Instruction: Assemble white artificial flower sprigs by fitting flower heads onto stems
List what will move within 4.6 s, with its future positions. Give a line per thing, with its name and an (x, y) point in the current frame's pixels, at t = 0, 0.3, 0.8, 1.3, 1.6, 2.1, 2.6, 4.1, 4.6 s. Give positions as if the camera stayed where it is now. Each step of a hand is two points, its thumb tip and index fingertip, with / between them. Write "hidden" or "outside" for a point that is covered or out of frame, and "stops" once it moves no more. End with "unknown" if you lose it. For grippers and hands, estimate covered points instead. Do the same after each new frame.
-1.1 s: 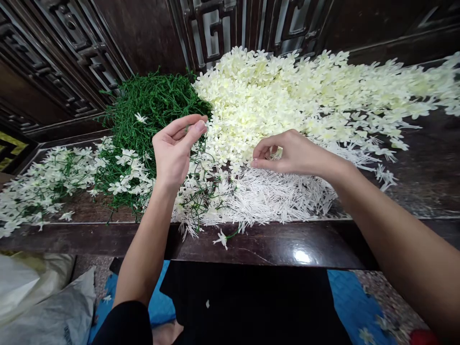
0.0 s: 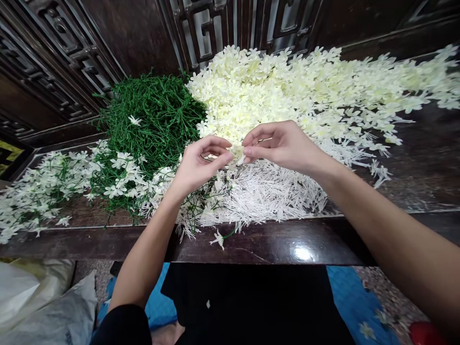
small white flower head: (238, 153) (239, 156) (234, 156) (234, 157) (234, 158) (231, 155) (230, 159) (237, 155) (236, 158)
left hand: (235, 157)/(232, 150) (237, 165)/(237, 156) (235, 159)/(234, 151) (233, 162)/(234, 152) (230, 163)/(233, 154) (224, 155)/(234, 150) (226, 158)/(230, 155) (226, 169)/(226, 174) (225, 160)/(224, 164)
right hand: (238, 156)/(243, 150) (237, 154)/(242, 149) (232, 164)/(232, 159) (235, 165)/(232, 160) (240, 163)/(235, 160) (248, 152)/(245, 153) (240, 172)/(229, 176) (243, 157)/(234, 156) (244, 166)/(242, 163)

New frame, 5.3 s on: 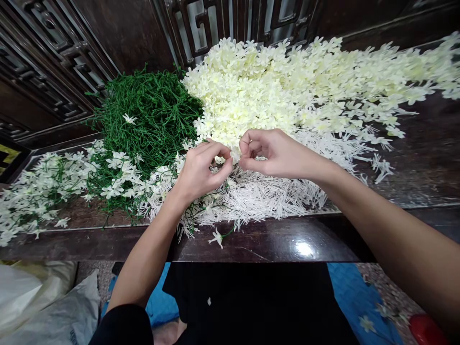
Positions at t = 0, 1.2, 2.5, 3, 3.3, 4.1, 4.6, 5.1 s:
small white flower head: (236, 156) (237, 153) (233, 149) (231, 152) (233, 155) (233, 149) (244, 138) (242, 138)
left hand: (229, 159)/(229, 163) (232, 154)/(235, 151) (234, 152)/(231, 148) (233, 152)/(232, 151) (236, 156)/(233, 152) (238, 155)/(229, 149) (225, 145)/(206, 112) (233, 151)/(214, 123)
right hand: (241, 168)/(244, 161) (242, 165)/(245, 174) (229, 157)/(237, 162) (232, 160)/(232, 166) (234, 158)/(232, 164) (226, 155)/(233, 161) (233, 141)/(243, 145) (236, 140)/(242, 144)

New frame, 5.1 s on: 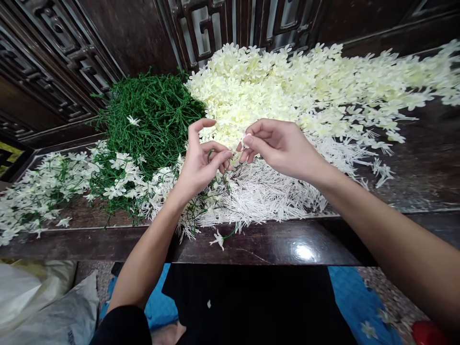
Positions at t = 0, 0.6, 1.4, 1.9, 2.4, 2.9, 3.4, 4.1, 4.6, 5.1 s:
small white flower head: (244, 141) (243, 145) (239, 147) (255, 133) (242, 146) (241, 148) (240, 150) (239, 150) (238, 154) (238, 155)
thin green branched stem: (229, 170) (228, 176) (244, 159) (236, 164) (233, 165) (233, 163) (235, 166) (234, 170) stops
left hand: (236, 153)/(218, 125) (246, 167)/(217, 168) (240, 155)/(229, 156) (234, 152)/(235, 147) (235, 151)/(235, 152) (236, 153)/(233, 154) (238, 157)/(237, 157) (231, 156)/(235, 162) stops
right hand: (239, 143)/(244, 147) (236, 151)/(241, 153) (234, 154)/(240, 155) (250, 134)/(251, 141) (240, 149)/(240, 154) (239, 153)/(238, 157) (239, 152)/(239, 157) (239, 153)/(239, 159) (238, 154)/(237, 160) (235, 154)/(238, 161)

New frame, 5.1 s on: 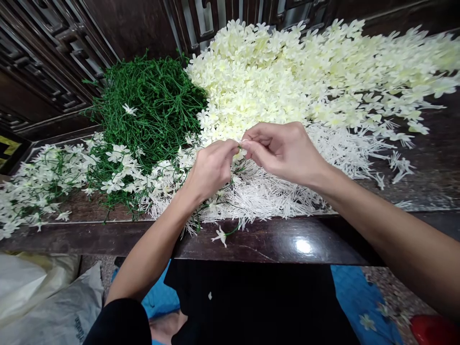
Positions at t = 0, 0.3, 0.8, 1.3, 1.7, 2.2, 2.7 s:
thin green branched stem: (237, 167) (237, 163) (237, 164) (237, 164) (236, 166) (226, 157) (225, 156)
left hand: (232, 149)/(239, 157) (233, 145)/(240, 151) (234, 148)/(239, 154) (234, 151)/(237, 162) (225, 151)/(237, 160) (221, 138)/(227, 140) (221, 139)/(226, 138)
right hand: (240, 146)/(243, 154) (237, 150)/(243, 151) (243, 149)/(240, 156) (244, 150)/(240, 158) (240, 155)/(246, 160) (259, 151)/(263, 150) (253, 280)/(251, 267)

